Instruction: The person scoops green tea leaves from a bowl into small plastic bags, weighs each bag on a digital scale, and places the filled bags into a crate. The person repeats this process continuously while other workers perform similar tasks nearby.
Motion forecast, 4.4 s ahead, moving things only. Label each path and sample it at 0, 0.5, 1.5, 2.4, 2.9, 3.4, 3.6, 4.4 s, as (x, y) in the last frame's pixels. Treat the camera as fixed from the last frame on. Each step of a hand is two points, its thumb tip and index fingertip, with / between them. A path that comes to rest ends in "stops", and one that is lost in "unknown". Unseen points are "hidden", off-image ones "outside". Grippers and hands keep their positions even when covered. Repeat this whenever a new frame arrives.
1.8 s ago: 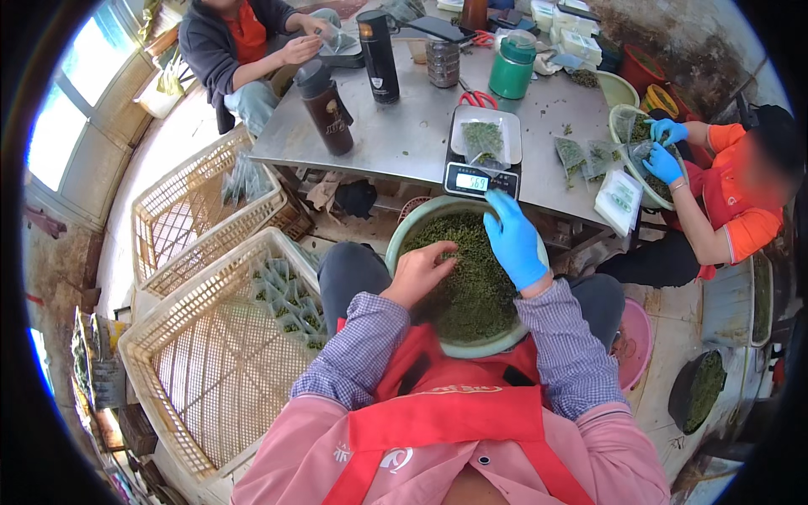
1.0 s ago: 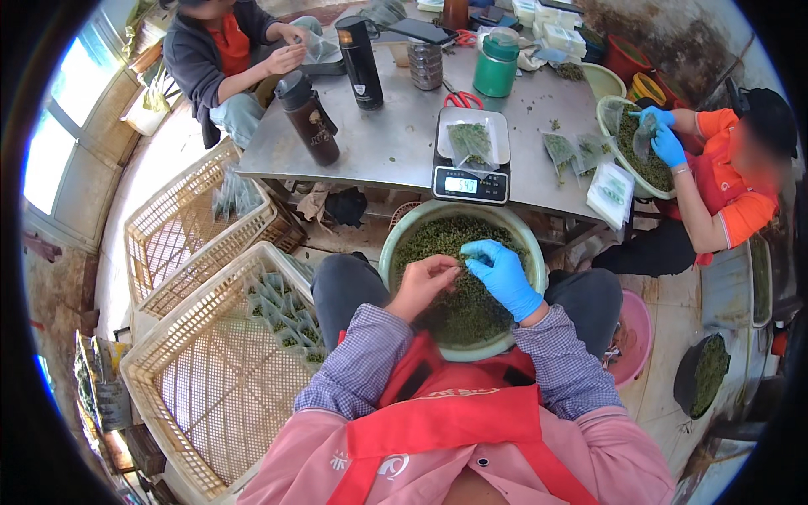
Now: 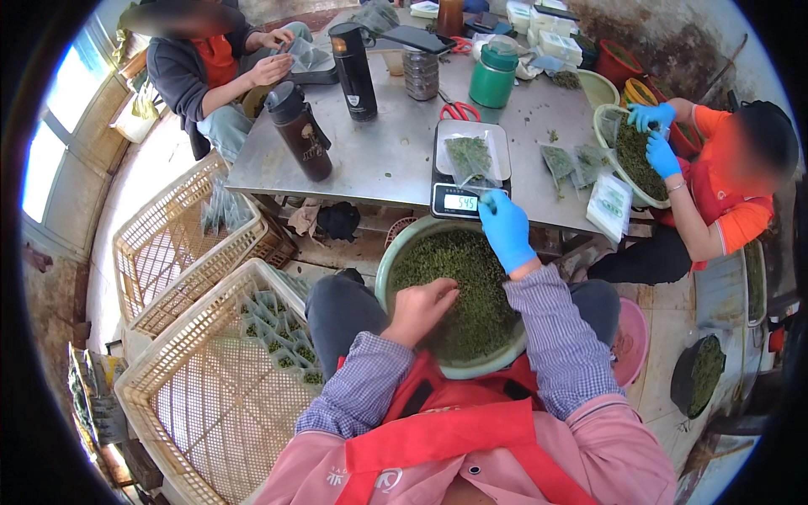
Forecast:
small plastic bag of tea leaves: (470, 159) (470, 159) (470, 159) (413, 194) (424, 202) (404, 196) (400, 197) (292, 380)
small plastic bag of tea leaves: (557, 163) (557, 163) (557, 163) (557, 163) (557, 163) (557, 163) (554, 160) (468, 159)
left hand: (455, 295)/(453, 287) (454, 291)/(452, 273) (455, 289)/(453, 279) (412, 217)/(395, 192) (413, 224)/(409, 191) (408, 200)/(387, 192) (397, 199)/(385, 193) (302, 384)/(287, 390)
right hand: (481, 207)/(484, 194) (483, 218)/(480, 205) (480, 213)/(483, 204) (430, 216)/(427, 209) (430, 227)/(418, 211) (554, 187)/(575, 171) (556, 159)/(556, 150) (466, 284)/(456, 266)

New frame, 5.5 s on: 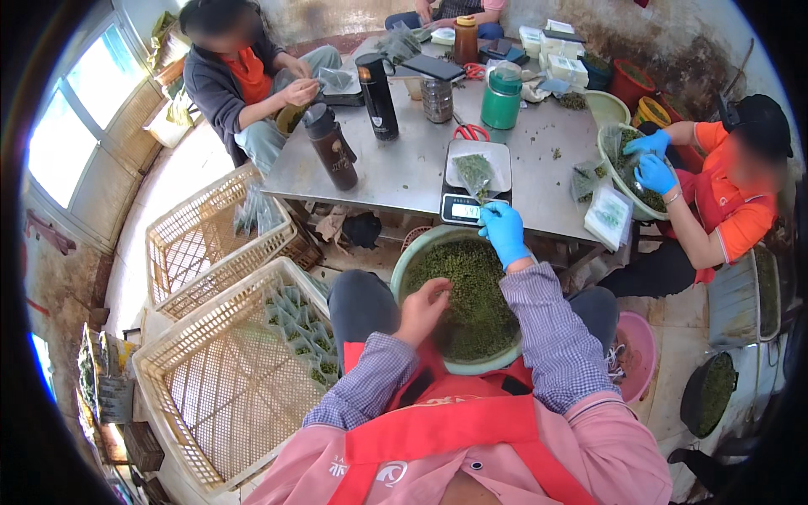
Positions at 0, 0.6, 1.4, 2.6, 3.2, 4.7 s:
left hand: (446, 296)/(446, 281) (465, 287)/(465, 283) (470, 282)/(467, 271) (444, 292)/(445, 292) (446, 299)/(447, 297) (456, 282)/(450, 269)
right hand: (480, 211)/(481, 213) (494, 269)/(488, 262) (494, 252)/(484, 249) (485, 207)/(492, 190) (490, 179)/(504, 176) (468, 286)/(463, 280)

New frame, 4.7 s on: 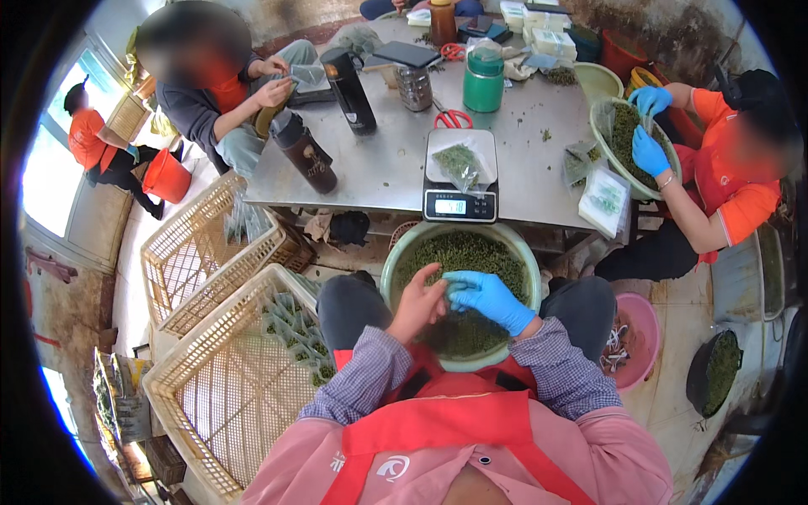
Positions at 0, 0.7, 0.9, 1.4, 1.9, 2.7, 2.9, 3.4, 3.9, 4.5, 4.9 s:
small plastic bag of tea leaves: (457, 164) (457, 164) (457, 168) (405, 207) (416, 214) (399, 218) (338, 244) (330, 378) (328, 377) hidden hidden
small plastic bag of tea leaves: (577, 165) (577, 165) (577, 165) (577, 165) (577, 165) (567, 143) (496, 144) (460, 169) stops
left hand: (444, 283)/(439, 268) (380, 223)/(377, 214) (397, 217)/(392, 210) (418, 234)/(399, 210) (404, 234)/(403, 208) (404, 228)/(394, 218) (335, 261)/(331, 249) (326, 384)/(310, 388) (345, 389)/(315, 379) (373, 308)/(370, 296) (430, 282)/(430, 270)
right hand: (456, 287)/(451, 280) (472, 245)/(470, 242) (479, 212)/(480, 193) (420, 228)/(411, 216) (418, 241)/(407, 227) (575, 137)/(572, 130) (497, 169)/(501, 146) (464, 285)/(462, 258) (466, 292)/(468, 279) (469, 281)/(465, 273) (473, 208)/(470, 184)

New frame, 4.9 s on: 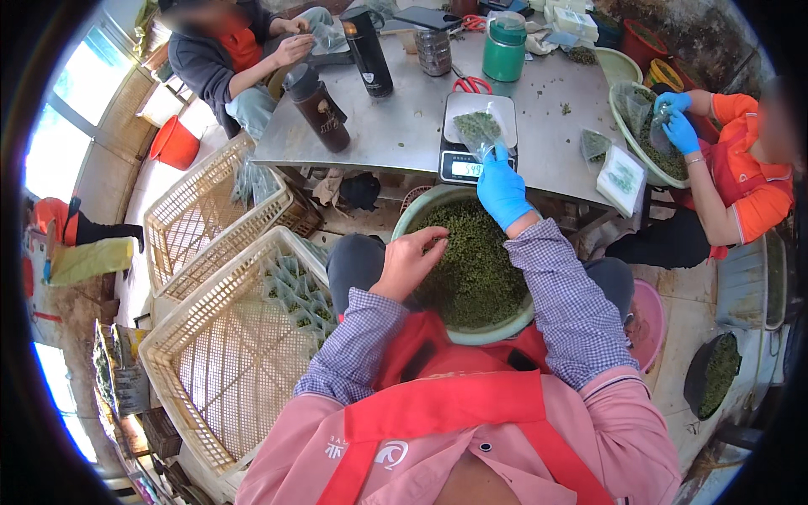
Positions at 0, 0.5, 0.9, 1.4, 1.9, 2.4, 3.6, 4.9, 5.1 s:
small plastic bag of tea leaves: (478, 131) (476, 130) (476, 130) (476, 130) (490, 142) (487, 127) (432, 165) (312, 204) (255, 305)
small plastic bag of tea leaves: hidden hidden hidden hidden hidden hidden (545, 136) (471, 128) (473, 130)
left hand: (443, 244)/(444, 232) (473, 245)/(472, 222) (474, 254)/(477, 248) (445, 187)/(436, 179) (498, 123)/(489, 112) (494, 119)/(486, 103) (429, 192)/(416, 164) (304, 217)/(304, 210) (254, 311)/(253, 306)
right hand: (490, 172)/(488, 147) (476, 236)/(477, 228) (484, 245)/(483, 238) (500, 178)/(500, 163) (481, 154)/(496, 138) (493, 191)/(501, 186) (430, 186)/(430, 183) (508, 150)/(495, 132) (510, 191)/(502, 176)

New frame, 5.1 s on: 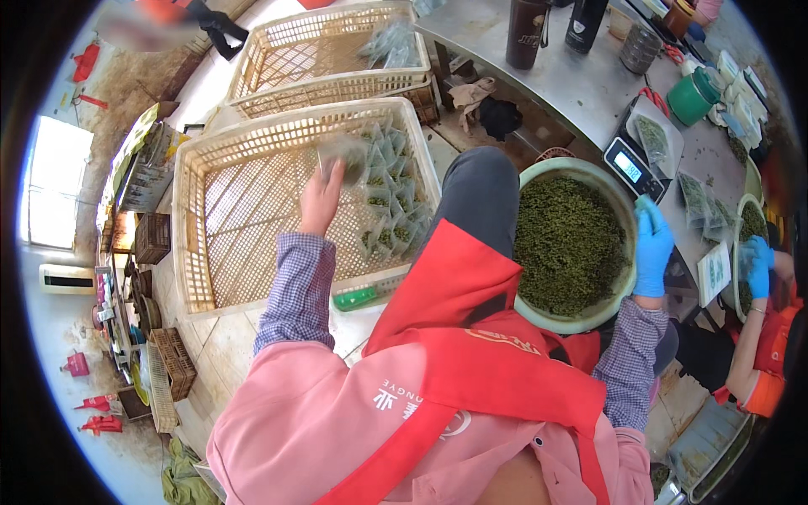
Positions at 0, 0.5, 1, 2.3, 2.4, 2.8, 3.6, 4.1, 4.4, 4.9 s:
small plastic bag of tea leaves: (345, 158) (383, 213) (368, 224) hidden hidden hidden hidden hidden hidden hidden
left hand: (342, 163)/(340, 157) (384, 216)/(369, 207) (366, 208)/(345, 205) (562, 223)/(566, 216) (567, 230)/(571, 222) (570, 252)/(578, 235) (623, 194)/(628, 180) (620, 204)/(618, 203) (612, 216)/(609, 215) (596, 236)/(592, 230)
right hand: (646, 212)/(647, 195) (580, 251)/(586, 235) (576, 249)/(580, 246) (616, 225)/(618, 216) (577, 241)/(579, 237) (582, 244)/(583, 237) (639, 191)/(639, 189) (631, 213)/(642, 200) (622, 222)/(621, 209) (594, 239)/(589, 237)

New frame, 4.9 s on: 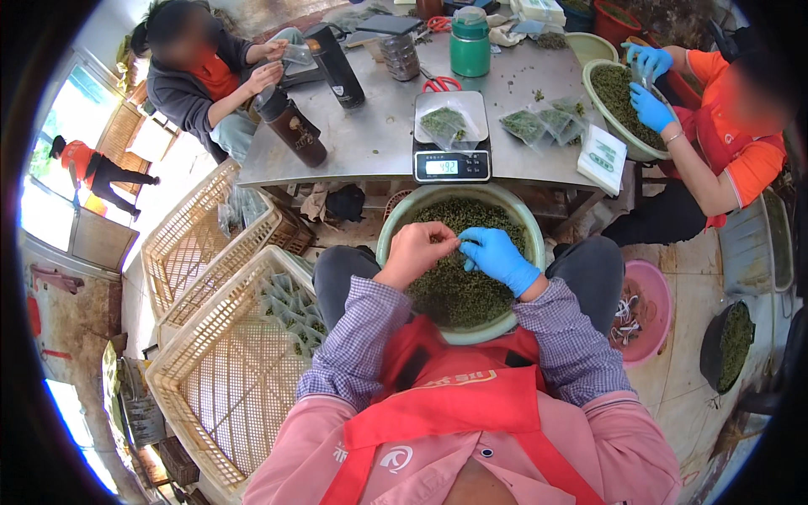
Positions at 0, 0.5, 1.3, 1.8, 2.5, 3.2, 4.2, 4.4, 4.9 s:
small plastic bag of tea leaves: (444, 126) (444, 126) (444, 126) (444, 126) (444, 126) (444, 126) (444, 126) (444, 126) (400, 169)
left hand: (456, 244)/(452, 242) (440, 260)/(436, 263) (434, 254)/(431, 257) (426, 252)/(421, 257) (435, 241)/(443, 241) (388, 193)/(384, 190) (392, 181)/(388, 178) (397, 182)/(393, 178) (409, 192)/(390, 171)
right hand: (460, 246)/(458, 246) (488, 231)/(481, 228) (454, 257)/(451, 254) (483, 174)/(475, 169) (532, 247)/(524, 246) (473, 178)/(474, 149) (478, 198)/(482, 191) (474, 172)/(473, 157) (415, 188)/(408, 175)

